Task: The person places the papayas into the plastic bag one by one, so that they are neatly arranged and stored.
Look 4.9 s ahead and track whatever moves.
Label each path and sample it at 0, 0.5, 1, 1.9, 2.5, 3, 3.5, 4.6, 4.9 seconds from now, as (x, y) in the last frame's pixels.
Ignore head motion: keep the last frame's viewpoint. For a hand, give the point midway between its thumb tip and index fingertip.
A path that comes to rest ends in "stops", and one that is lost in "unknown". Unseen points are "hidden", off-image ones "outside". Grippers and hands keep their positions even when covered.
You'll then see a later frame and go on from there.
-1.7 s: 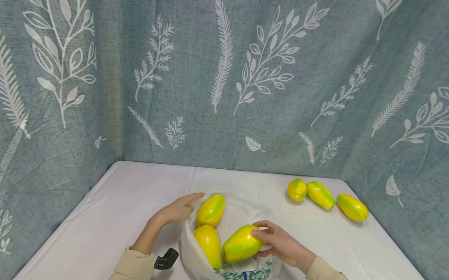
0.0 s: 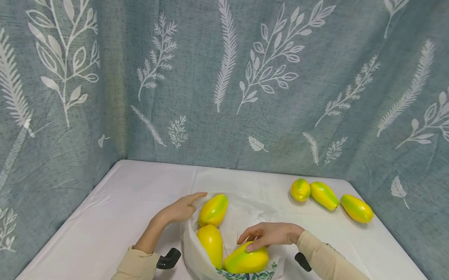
right hand: (234, 241) (234, 241) (232, 239) (233, 246) (236, 241) (254, 221) (278, 210) (325, 209) (339, 214)

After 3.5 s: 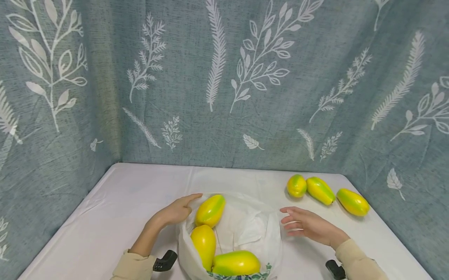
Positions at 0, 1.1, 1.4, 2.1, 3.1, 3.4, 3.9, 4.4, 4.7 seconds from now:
right hand: (274, 208) (321, 205) (334, 210) (354, 216) (372, 211) (369, 204) (363, 198) unknown

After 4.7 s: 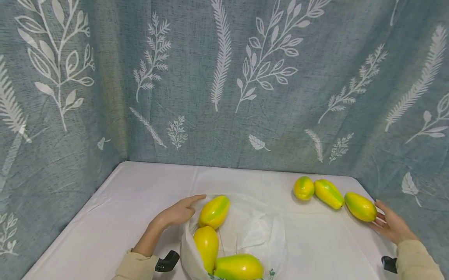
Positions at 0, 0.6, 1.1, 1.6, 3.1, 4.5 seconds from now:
yellow-green papaya: (361, 207) (356, 207) (356, 207) (357, 207) hidden (327, 186)
right hand: (364, 199) (355, 198) stops

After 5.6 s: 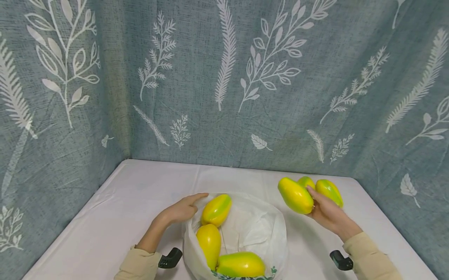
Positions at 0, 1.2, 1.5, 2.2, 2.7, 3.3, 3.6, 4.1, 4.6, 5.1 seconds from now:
yellow-green papaya: (295, 195) (263, 208) (256, 212) (247, 220) (244, 224) (238, 227) (232, 230) stops
right hand: (293, 184) (258, 197) (251, 200) (243, 206) (240, 210) (234, 214) (233, 216) (233, 218) (240, 220) (252, 213)

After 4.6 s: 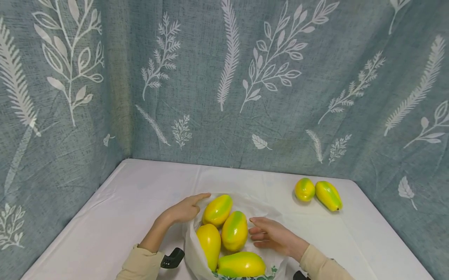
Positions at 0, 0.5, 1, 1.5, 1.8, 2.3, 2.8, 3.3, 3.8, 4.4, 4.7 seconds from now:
right hand: (242, 218) (254, 211) (277, 202) (303, 197) (316, 197) (325, 199) (334, 199) (341, 197) (343, 193) (338, 189) (336, 186)

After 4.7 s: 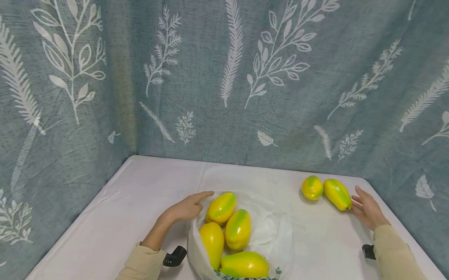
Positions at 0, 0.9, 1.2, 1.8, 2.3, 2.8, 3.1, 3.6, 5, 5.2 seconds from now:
yellow-green papaya: (337, 194) (335, 194) (334, 194) (337, 196) (337, 196) (341, 195) (340, 195) (336, 193) (315, 186) (310, 187)
right hand: (346, 185) (336, 184) (333, 184) (332, 188) (334, 188) (337, 186) (336, 187) (332, 186) (310, 178) (305, 177)

